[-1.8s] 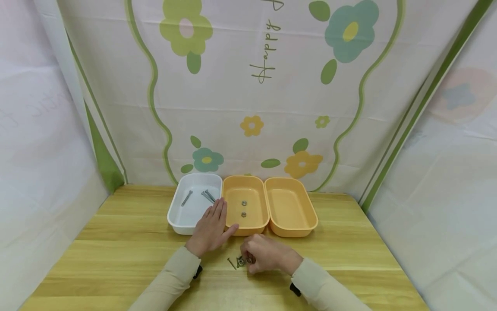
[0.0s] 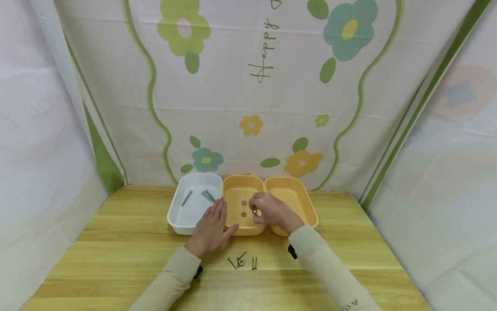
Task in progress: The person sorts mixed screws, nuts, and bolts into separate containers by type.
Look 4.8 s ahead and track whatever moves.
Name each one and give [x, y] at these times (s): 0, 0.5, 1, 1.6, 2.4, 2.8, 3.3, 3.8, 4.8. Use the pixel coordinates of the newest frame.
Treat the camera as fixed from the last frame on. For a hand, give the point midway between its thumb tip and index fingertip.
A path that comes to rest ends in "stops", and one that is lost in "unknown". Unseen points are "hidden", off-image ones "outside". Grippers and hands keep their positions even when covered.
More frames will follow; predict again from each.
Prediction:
small metal hex nut: [255, 212] [255, 206] [255, 201] stops
small metal hex nut: [241, 263] [241, 263] [241, 263] [241, 263] [241, 263] [241, 263] [242, 264] [248, 263] [255, 218]
right hand: [254, 216] [254, 210] [252, 202] [251, 220] [245, 257] [240, 268] [241, 271] [247, 269] [256, 222]

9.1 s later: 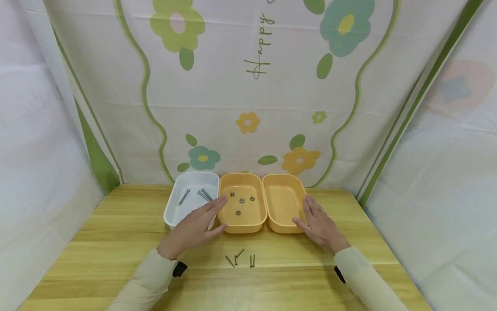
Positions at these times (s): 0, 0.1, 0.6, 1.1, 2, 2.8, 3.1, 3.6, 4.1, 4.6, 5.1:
thin dark screw: [230, 261] [230, 261] [230, 261] [230, 261] [230, 262] [238, 258] [246, 252] [259, 233] [271, 214] [279, 202] [275, 209]
left hand: [226, 214] [226, 219] [225, 250] [224, 262] [225, 264] [229, 260] [238, 253] [253, 235] [266, 217] [276, 204] [273, 196]

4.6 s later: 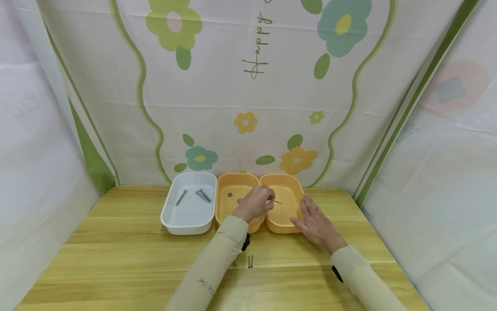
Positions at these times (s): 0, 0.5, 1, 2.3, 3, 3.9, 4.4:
thin dark screw: [277, 202] [271, 211] stops
thin dark screw: [238, 253] [238, 253] [238, 253] [239, 252] [246, 250] [262, 229] [271, 218]
left hand: [274, 204] [270, 196] [256, 213] [233, 255] [239, 255] [252, 240] [266, 221]

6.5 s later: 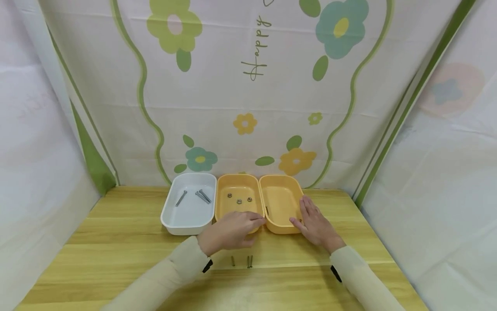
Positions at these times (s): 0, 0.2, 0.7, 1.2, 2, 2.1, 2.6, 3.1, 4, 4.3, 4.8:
thin dark screw: [233, 261] [233, 261] [233, 261] [232, 261] [238, 258] [240, 257] [253, 242] [259, 232] [276, 203] [275, 210] [275, 210]
left hand: [260, 233] [251, 246] [231, 263] [229, 262] [231, 261] [233, 259] [245, 245] [259, 224] [272, 205] [275, 202] [265, 203]

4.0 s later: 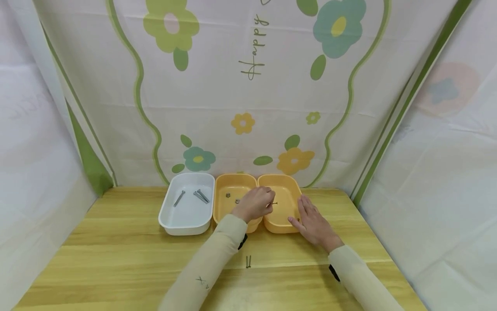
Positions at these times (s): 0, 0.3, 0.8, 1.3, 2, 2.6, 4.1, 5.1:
thin dark screw: [247, 262] [247, 262] [247, 262] [247, 262] [247, 262] [247, 262] [248, 243] [274, 205]
left hand: [271, 205] [274, 201] [263, 203] [256, 228] [246, 264] [247, 268] [242, 245] [269, 207]

